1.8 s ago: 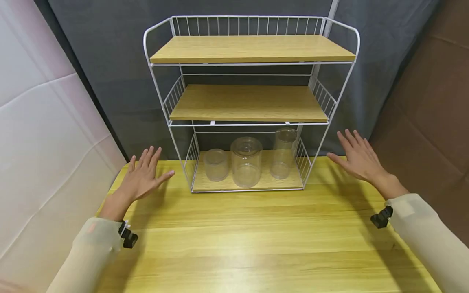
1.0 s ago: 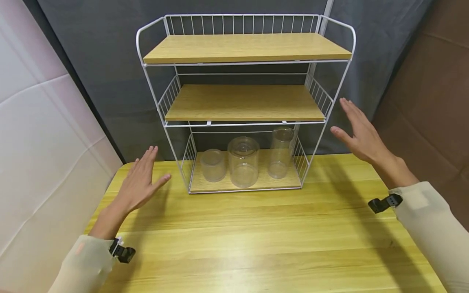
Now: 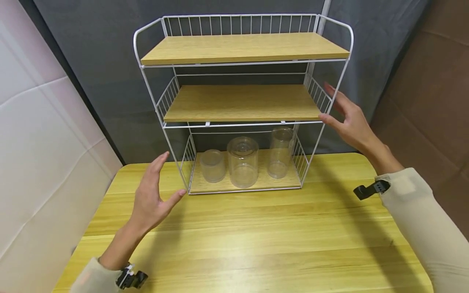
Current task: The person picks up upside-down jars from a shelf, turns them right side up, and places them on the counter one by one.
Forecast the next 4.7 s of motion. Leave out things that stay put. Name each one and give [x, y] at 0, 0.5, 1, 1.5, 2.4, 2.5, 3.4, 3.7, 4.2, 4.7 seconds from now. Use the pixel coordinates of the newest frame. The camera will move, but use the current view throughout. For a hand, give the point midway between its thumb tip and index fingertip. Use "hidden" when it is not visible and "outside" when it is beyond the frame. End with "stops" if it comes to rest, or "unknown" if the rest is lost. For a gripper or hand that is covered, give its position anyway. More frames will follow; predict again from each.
short frosted plastic jar: [213, 166] [213, 166] [213, 166] [213, 166] [213, 166] [213, 165] [211, 173] [210, 175] [221, 177] [239, 174]
left hand: [166, 171] [190, 169] [195, 160] [198, 158] [202, 159] [202, 159] [198, 165] [197, 168] [204, 170] [215, 168]
right hand: [310, 101] [308, 102] [310, 101] [311, 100] [312, 100] [312, 100] [312, 102] [314, 110] [313, 138] [283, 172]

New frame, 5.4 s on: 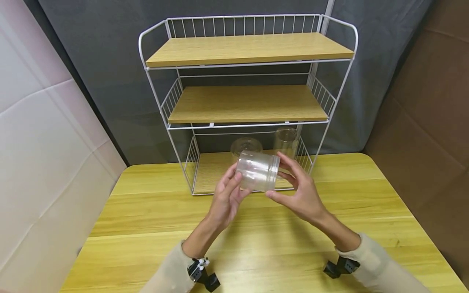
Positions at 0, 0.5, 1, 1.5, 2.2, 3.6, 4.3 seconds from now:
short frosted plastic jar: [258, 172] [267, 173] [292, 179] [309, 183] [327, 188] [333, 193] [333, 191]
left hand: [235, 166] [228, 170] [171, 150] [158, 133] [156, 119] [170, 111] [170, 112]
right hand: [262, 173] [271, 171] [285, 172] [299, 177] [314, 182] [320, 186] [322, 183]

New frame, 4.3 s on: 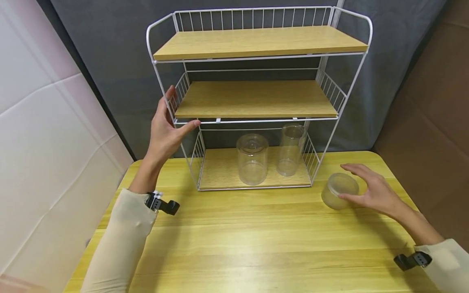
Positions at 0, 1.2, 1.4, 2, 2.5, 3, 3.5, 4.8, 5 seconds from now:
wide clear plastic jar: [253, 159] [253, 159] [253, 159] [253, 159] [252, 158] [251, 156] [251, 163] [268, 173] [268, 170]
left hand: [176, 107] [176, 107] [176, 107] [176, 107] [177, 107] [177, 107] [176, 107] [203, 151] [218, 162]
right hand: [329, 181] [272, 168] [263, 164] [253, 156] [246, 148] [244, 144] [244, 150] [265, 159] [271, 158]

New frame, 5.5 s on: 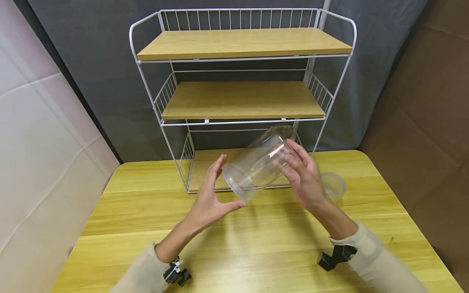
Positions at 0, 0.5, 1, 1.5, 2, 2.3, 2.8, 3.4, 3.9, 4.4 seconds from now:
wide clear plastic jar: [258, 164] [258, 166] [249, 173] [222, 179] [205, 185] [198, 188] [191, 192] [182, 193] [178, 193] [176, 192]
left hand: [225, 179] [227, 176] [219, 173] [205, 172] [192, 176] [185, 180] [180, 181] [170, 182] [166, 181] [165, 182]
right hand: [275, 148] [273, 155] [267, 173] [290, 158] [317, 130] [320, 116] [307, 106] [302, 104] stops

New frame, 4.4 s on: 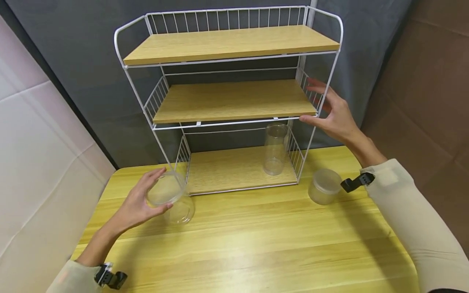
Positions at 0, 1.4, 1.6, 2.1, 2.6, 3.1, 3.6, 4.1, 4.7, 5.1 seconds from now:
left hand: [160, 187] [177, 175] [189, 173] [219, 167] [235, 153] [248, 144] [259, 137] stops

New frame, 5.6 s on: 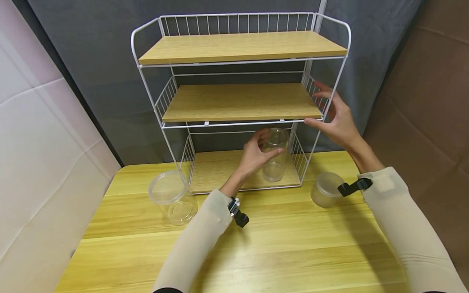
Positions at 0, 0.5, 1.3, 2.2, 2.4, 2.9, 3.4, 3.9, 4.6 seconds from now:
tall narrow clear plastic jar: [274, 155] [273, 158] [264, 164] [260, 164] [261, 164] [263, 166] [265, 163] [267, 165] [257, 187]
left hand: [265, 140] [262, 143] [249, 150] [227, 151] [225, 152] [222, 156] [222, 164] [233, 181] [237, 199]
right hand: [299, 110] [299, 106] [303, 106] [306, 148] [290, 167] [281, 175] [289, 159] [273, 153] [249, 175]

